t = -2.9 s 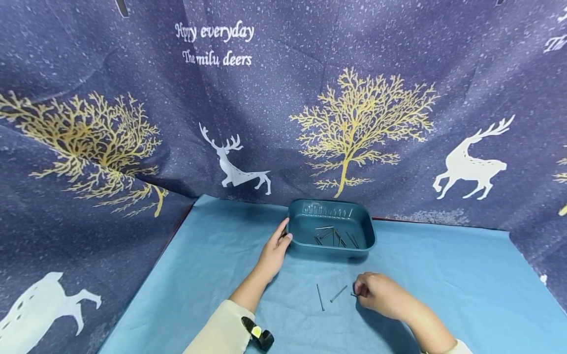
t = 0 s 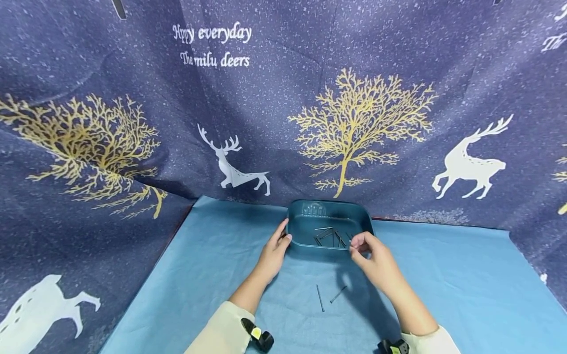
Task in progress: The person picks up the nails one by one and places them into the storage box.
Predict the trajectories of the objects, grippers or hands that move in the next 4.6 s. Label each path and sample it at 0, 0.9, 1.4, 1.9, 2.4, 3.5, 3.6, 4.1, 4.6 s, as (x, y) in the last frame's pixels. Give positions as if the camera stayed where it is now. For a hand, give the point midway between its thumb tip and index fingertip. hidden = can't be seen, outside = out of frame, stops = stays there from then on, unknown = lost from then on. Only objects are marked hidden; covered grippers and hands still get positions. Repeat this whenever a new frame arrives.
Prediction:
thin dark metal nail: (350, 246) (346, 237) (339, 235) hidden hidden hidden hidden hidden hidden
right hand: (351, 249) (347, 234) (343, 230) (348, 224) (349, 227) (346, 238) (346, 239) (342, 249) (341, 259)

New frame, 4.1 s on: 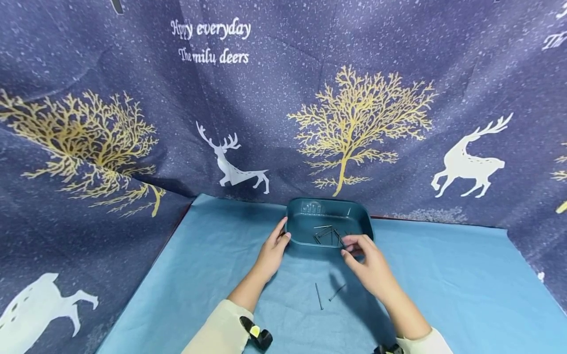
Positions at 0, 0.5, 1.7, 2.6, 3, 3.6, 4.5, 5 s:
thin dark metal nail: (338, 292) (338, 292) (338, 292) (335, 297) (334, 294) (334, 292) (336, 275) (333, 262)
right hand: (341, 247) (340, 258) (336, 286) (339, 298) (340, 298) (339, 297) (337, 280) (335, 269)

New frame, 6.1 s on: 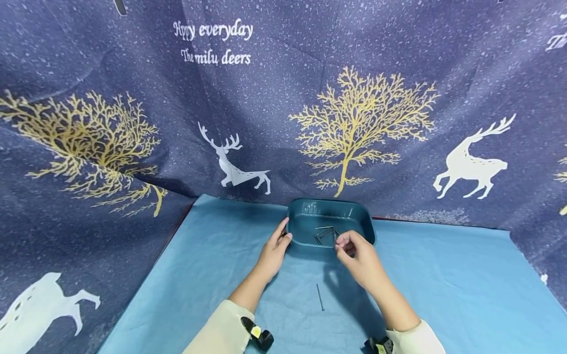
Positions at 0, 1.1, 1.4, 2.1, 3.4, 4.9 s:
thin dark metal nail: (336, 242) (338, 231) (335, 233) hidden hidden hidden
right hand: (336, 247) (338, 233) (337, 230) (339, 229) (334, 247) (322, 279)

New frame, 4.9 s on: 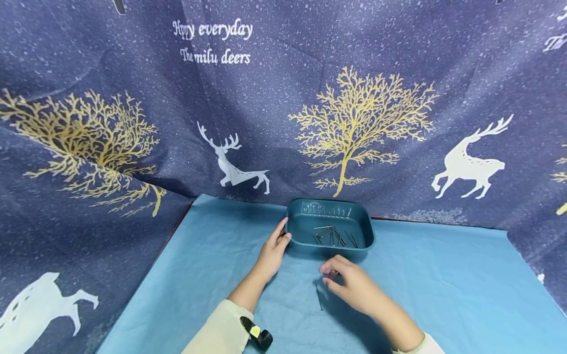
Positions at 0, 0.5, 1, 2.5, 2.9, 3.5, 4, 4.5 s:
thin dark metal nail: (319, 297) (319, 297) (320, 299) (320, 299) (325, 287) (332, 272) (335, 260) (336, 249)
right hand: (321, 278) (320, 296) (322, 302) (324, 302) (327, 294) (333, 278) (335, 265) (335, 254)

